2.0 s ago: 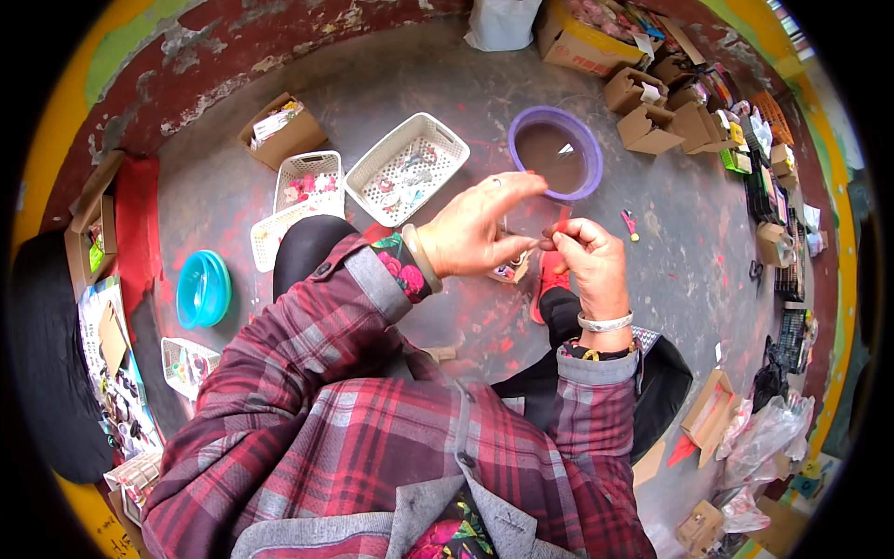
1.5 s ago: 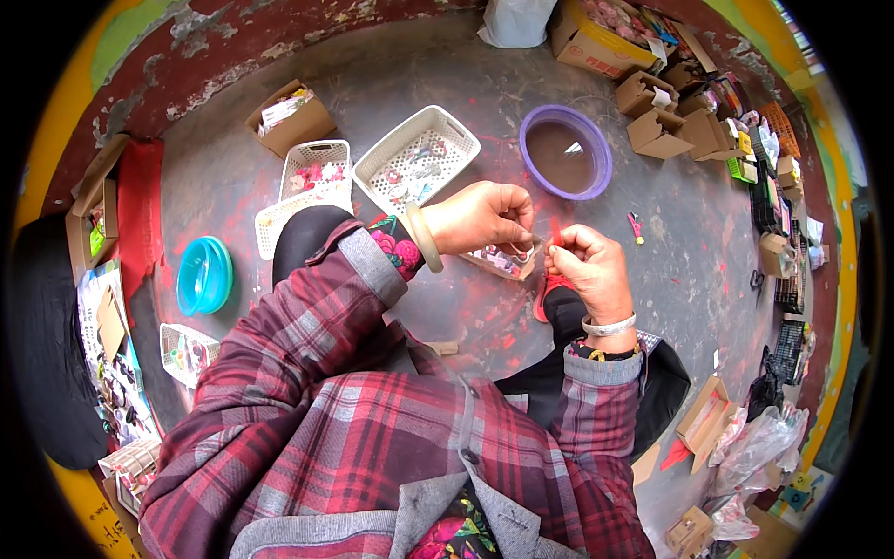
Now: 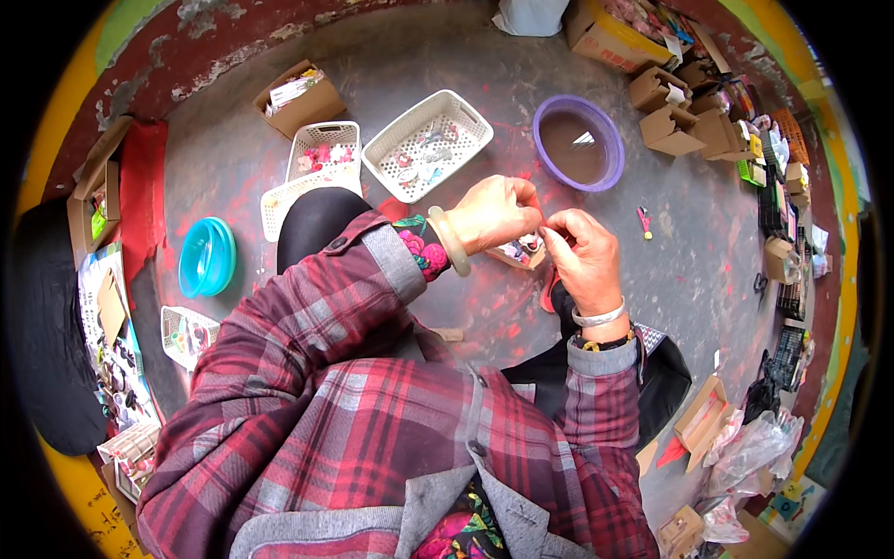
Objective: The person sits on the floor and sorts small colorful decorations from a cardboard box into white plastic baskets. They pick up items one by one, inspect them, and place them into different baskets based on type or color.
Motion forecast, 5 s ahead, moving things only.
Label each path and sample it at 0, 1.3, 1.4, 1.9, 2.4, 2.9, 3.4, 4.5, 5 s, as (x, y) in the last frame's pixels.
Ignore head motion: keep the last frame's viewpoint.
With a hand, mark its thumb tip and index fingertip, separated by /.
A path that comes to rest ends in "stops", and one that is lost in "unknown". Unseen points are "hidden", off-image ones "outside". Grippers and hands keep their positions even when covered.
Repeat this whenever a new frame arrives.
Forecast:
clear plastic bag with red strip: (541, 229) hidden hidden hidden hidden hidden hidden hidden (490, 192)
white card with pink decoration: hidden hidden hidden (533, 224) (457, 174) (328, 154) stops
dark blue striped hair clip: hidden hidden hidden hidden hidden hidden hidden (523, 203) (531, 186)
left hand: (527, 220)/(530, 222) (476, 181)/(470, 183) (476, 193)/(472, 193) (463, 222)/(463, 224) (446, 277)/(448, 271) (440, 272)/(443, 271) (439, 207)/(438, 209) (447, 201)/(444, 203) (469, 203)/(465, 197)
right hand: (549, 231)/(554, 228) (525, 234)/(529, 235) (525, 234)/(529, 234) (541, 227)/(542, 223) (459, 166)/(456, 164) (455, 148)/(451, 144) (534, 240)/(532, 238) (542, 193)/(538, 190) (563, 186)/(564, 173)

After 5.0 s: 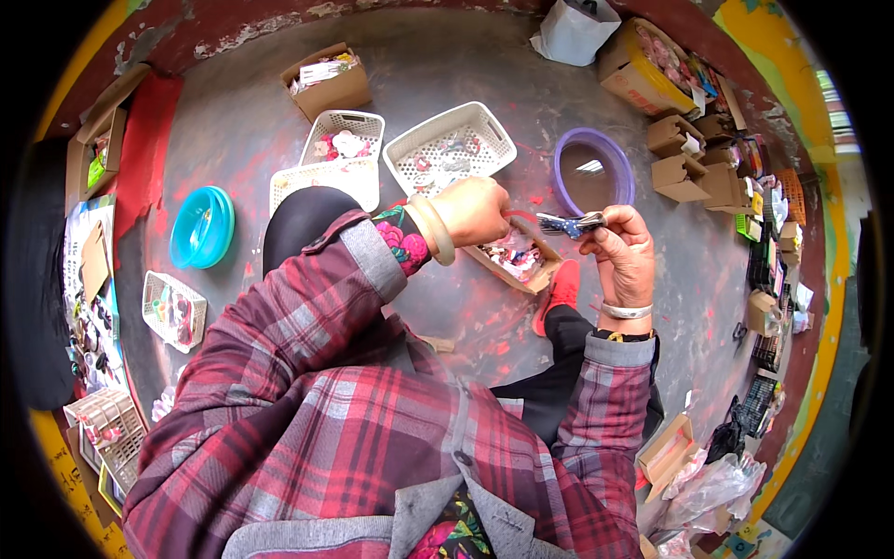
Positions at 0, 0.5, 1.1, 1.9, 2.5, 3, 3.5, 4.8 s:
clear plastic bag with red strip: (522, 218) (530, 232) (532, 230) (542, 225) (550, 221) (559, 222) (555, 219) (547, 229)
dark blue striped hair clip: (570, 224) (549, 240) (549, 241) (544, 240) (564, 231) (572, 229) (573, 225) (558, 236)
left hand: (502, 225)/(497, 219) (513, 234)/(511, 228) (514, 232)/(518, 228) (524, 238)/(527, 237) (543, 250)/(557, 231) (556, 246)/(567, 227) (560, 242)/(568, 218) (551, 255)/(549, 240)
right hand: (600, 229)/(602, 217) (573, 242)/(575, 232) (573, 246)/(574, 235) (563, 242)/(564, 231) (583, 230)/(585, 221) (596, 238)/(601, 232) (578, 233)/(585, 211) (581, 237)/(578, 232)

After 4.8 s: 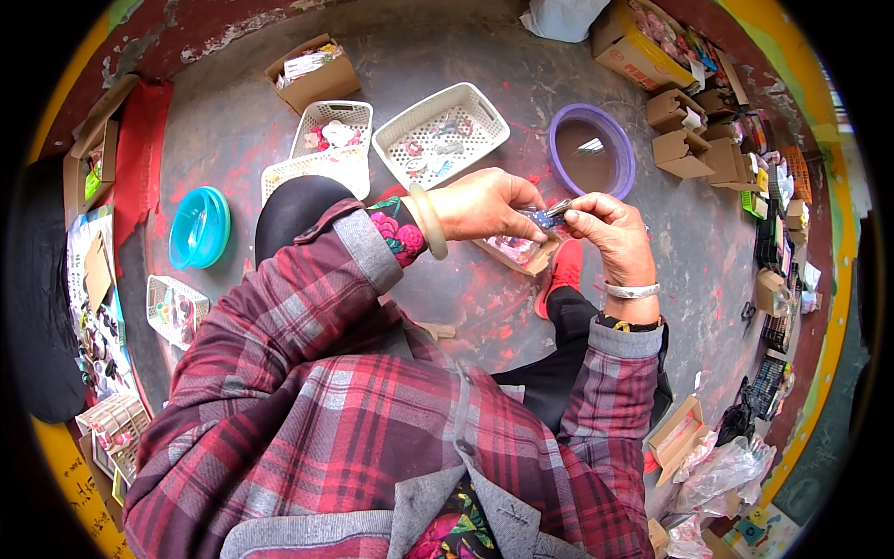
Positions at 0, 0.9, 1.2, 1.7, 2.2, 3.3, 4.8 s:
clear plastic bag with red strip: (536, 208) (550, 202) (550, 200) (547, 203) (536, 201) (551, 177) (558, 143)
dark blue striped hair clip: (548, 215) (538, 221) (534, 223) (529, 226) (513, 227) (532, 203) (544, 173)
left hand: (541, 235)/(540, 220) (545, 202)/(547, 208) (546, 200)/(549, 206) (548, 196)/(552, 205) (541, 185)/(544, 199) (547, 197)/(547, 171) (546, 173)/(546, 169)
right hand: (572, 215)/(569, 210) (573, 220)/(573, 212) (565, 215)/(564, 205) (547, 227)/(543, 214) (552, 213)/(552, 198) (555, 185)/(553, 190) (561, 191)/(557, 187)

